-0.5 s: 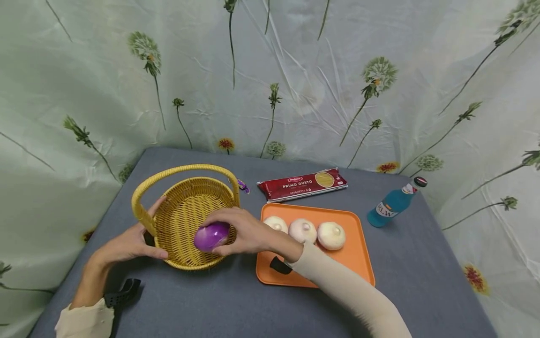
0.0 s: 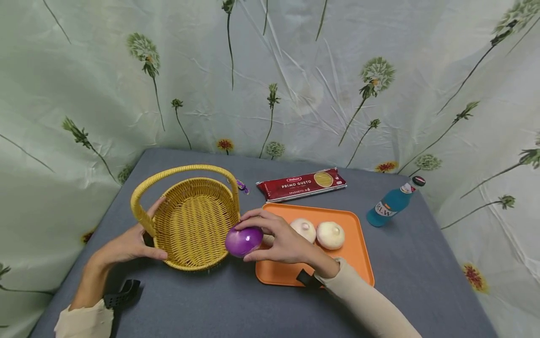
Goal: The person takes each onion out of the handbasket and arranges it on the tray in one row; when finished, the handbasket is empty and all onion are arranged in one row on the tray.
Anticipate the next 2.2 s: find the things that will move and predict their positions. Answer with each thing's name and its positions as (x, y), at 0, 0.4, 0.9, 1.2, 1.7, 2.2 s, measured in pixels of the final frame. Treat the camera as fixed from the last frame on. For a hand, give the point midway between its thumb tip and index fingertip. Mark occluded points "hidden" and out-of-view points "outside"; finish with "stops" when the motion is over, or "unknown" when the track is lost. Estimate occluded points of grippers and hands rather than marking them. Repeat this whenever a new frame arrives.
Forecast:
purple and white onion: (245, 240) (270, 235) (302, 228) (320, 224) (348, 225) (361, 229)
right hand: (236, 246) (265, 237) (298, 225) (315, 223) (344, 225) (357, 231)

